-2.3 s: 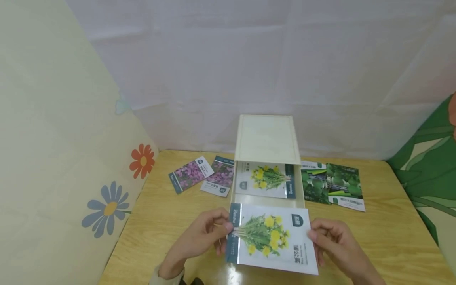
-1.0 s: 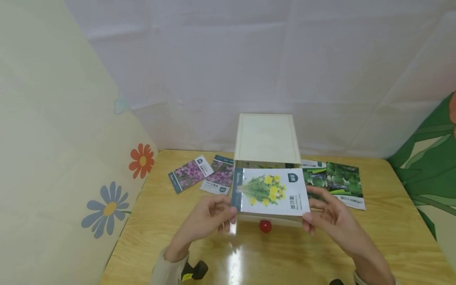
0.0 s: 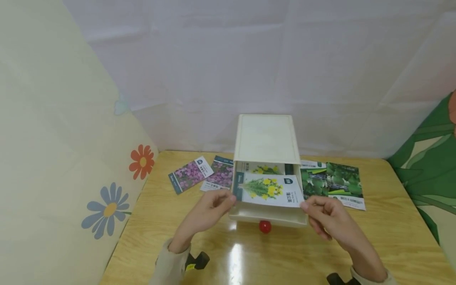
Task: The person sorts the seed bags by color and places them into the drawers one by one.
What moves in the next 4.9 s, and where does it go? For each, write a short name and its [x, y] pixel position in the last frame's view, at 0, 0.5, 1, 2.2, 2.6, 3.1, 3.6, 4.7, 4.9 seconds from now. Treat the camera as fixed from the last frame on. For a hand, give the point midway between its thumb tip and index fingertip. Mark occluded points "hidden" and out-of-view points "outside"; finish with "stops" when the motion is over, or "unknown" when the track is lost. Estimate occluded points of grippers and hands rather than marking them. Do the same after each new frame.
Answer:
yellow dandelion seed packet: [268, 190] [267, 193] [264, 199] stops
white drawer with red knob: [268, 198] [268, 198] [268, 198] [267, 197] [267, 196] [267, 196] [269, 194] [269, 190] [269, 189]
left hand: [236, 206] [234, 207] [231, 204] [232, 166] [237, 155] stops
right hand: [308, 213] [307, 215] [308, 218] [266, 232] [261, 233] [262, 233] [265, 229] [267, 218] [267, 216]

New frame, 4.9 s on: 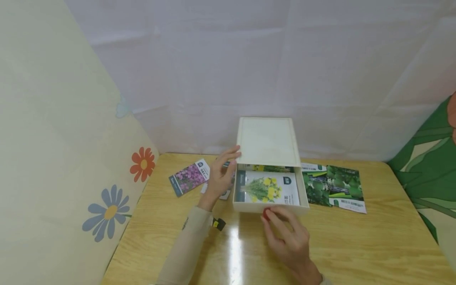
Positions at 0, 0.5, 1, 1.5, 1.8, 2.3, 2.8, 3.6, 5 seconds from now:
white drawer with red knob: [270, 191] [269, 190] [269, 188] [269, 186] [269, 184] [269, 183] [269, 181] [268, 177] [268, 174]
right hand: [268, 218] [267, 214] [267, 210] [267, 206] [266, 203] [266, 201] [266, 197] [265, 189] [265, 179]

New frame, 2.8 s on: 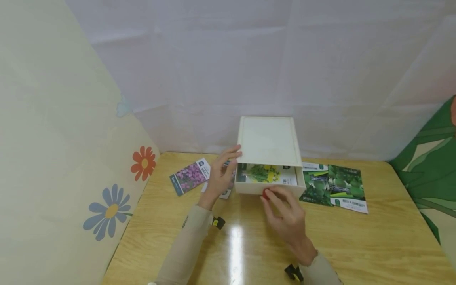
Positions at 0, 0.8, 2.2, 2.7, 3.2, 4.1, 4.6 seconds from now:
white drawer with red knob: [269, 180] [269, 177] [269, 174] stops
right hand: [266, 197] [266, 189] [266, 179] [266, 177] [266, 176] [270, 177] [269, 184]

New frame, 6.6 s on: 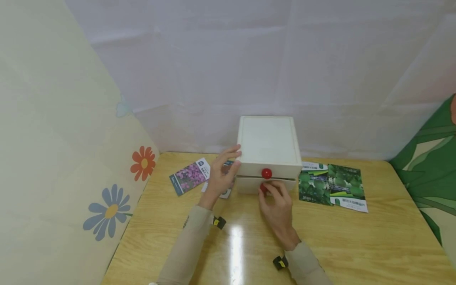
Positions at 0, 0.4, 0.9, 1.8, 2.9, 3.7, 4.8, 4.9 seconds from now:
white drawer with red knob: [266, 184] [266, 185] [265, 188] [266, 193] [266, 197] [267, 202] stops
right hand: [264, 189] [264, 193] [264, 199] [264, 214] [265, 223] [264, 232] [263, 239] [263, 239]

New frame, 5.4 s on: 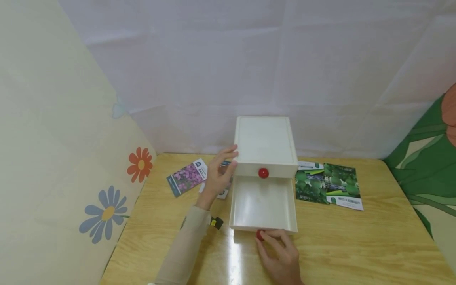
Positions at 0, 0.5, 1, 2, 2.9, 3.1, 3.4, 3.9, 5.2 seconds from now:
left hand: [238, 159] [239, 159] [239, 159] [238, 159] [194, 181] [192, 184] [187, 184] [177, 184] [160, 190]
right hand: [261, 240] [262, 243] [262, 244] [262, 241] [228, 266] [220, 266] [210, 252] [204, 244] [203, 219]

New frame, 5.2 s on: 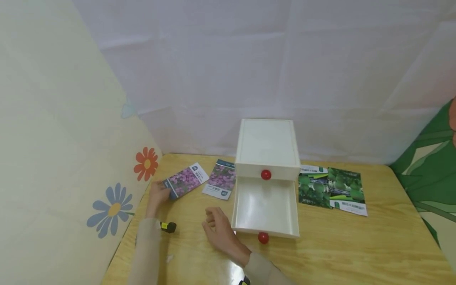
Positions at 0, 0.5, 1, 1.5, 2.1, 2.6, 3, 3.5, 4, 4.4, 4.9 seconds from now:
purple flower seed packet: [186, 181] [188, 185] [188, 194] [186, 207] [184, 213] [179, 210] [176, 208] [173, 206] [177, 205] [182, 205] [193, 204]
left hand: [164, 189] [165, 190] [164, 197] [165, 206] [164, 211] [158, 206] [154, 205] [150, 204] [153, 204] [157, 204] [169, 205]
right hand: [205, 219] [206, 214] [208, 209] [208, 209] [206, 212] [203, 210] [201, 209] [200, 207] [204, 206] [210, 205] [223, 204]

